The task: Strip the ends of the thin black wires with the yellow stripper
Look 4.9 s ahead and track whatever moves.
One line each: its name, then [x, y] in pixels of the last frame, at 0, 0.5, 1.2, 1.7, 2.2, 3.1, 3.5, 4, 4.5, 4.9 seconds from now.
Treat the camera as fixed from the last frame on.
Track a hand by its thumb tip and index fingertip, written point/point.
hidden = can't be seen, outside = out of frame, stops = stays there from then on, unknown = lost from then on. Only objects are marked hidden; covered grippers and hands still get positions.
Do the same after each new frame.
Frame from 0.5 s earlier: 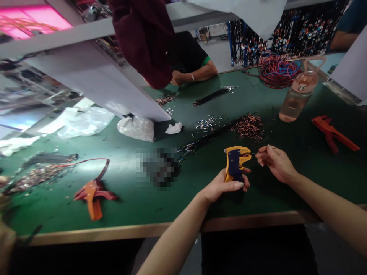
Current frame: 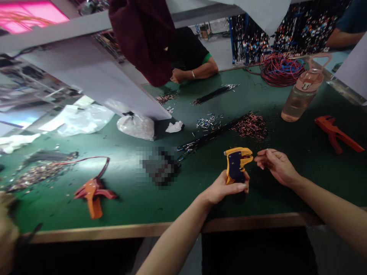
yellow and navy wire stripper: [236, 165] [236, 167] [218, 154] [228, 161] [231, 164] [229, 169] [227, 158] [237, 168] stops
thin black wire: [259, 156] [260, 157] [260, 154] [272, 170] [294, 190] [292, 191] [263, 160] [266, 157] [264, 157] [263, 156]
left hand: [246, 188]/[247, 180] [250, 184]/[245, 185] [235, 170]/[235, 163] [246, 182]/[244, 168] [248, 183]/[246, 173] [249, 177]/[235, 187] [241, 181]/[242, 171] [249, 196]/[250, 182] [249, 193]/[250, 184] [253, 189]/[247, 190]
right hand: [266, 151]/[256, 156] [266, 151]/[257, 159] [266, 151]/[256, 154] [260, 170]/[249, 166] [255, 176]/[243, 174] [254, 177]/[246, 177] [268, 154]/[259, 161] [269, 149]/[261, 158] [266, 151]/[258, 160] [266, 152]/[256, 161]

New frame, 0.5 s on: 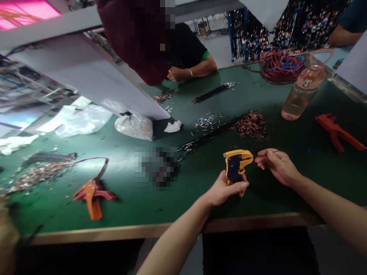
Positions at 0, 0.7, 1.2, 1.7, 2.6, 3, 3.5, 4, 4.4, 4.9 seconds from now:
yellow and navy wire stripper: [236, 167] [217, 154] [227, 161] [231, 164] [229, 169] [227, 158] [237, 168] [238, 168] [237, 169] [224, 160]
thin black wire: [260, 157] [261, 153] [273, 171] [296, 191] [293, 191] [264, 160] [266, 157] [264, 157] stops
left hand: [250, 185]/[245, 185] [235, 170]/[235, 162] [246, 182]/[244, 168] [248, 183]/[246, 173] [249, 178]/[235, 187] [241, 181]/[242, 171] [249, 197]/[250, 182] [249, 194]/[250, 184] [253, 190]/[247, 190] [242, 182]/[243, 173]
right hand: [266, 151]/[257, 158] [267, 151]/[256, 154] [260, 170]/[249, 166] [255, 177]/[243, 175] [254, 177]/[246, 178] [269, 154]/[259, 161] [270, 148]/[261, 157] [266, 150]/[259, 160] [266, 151]/[256, 160] [266, 151]/[256, 156]

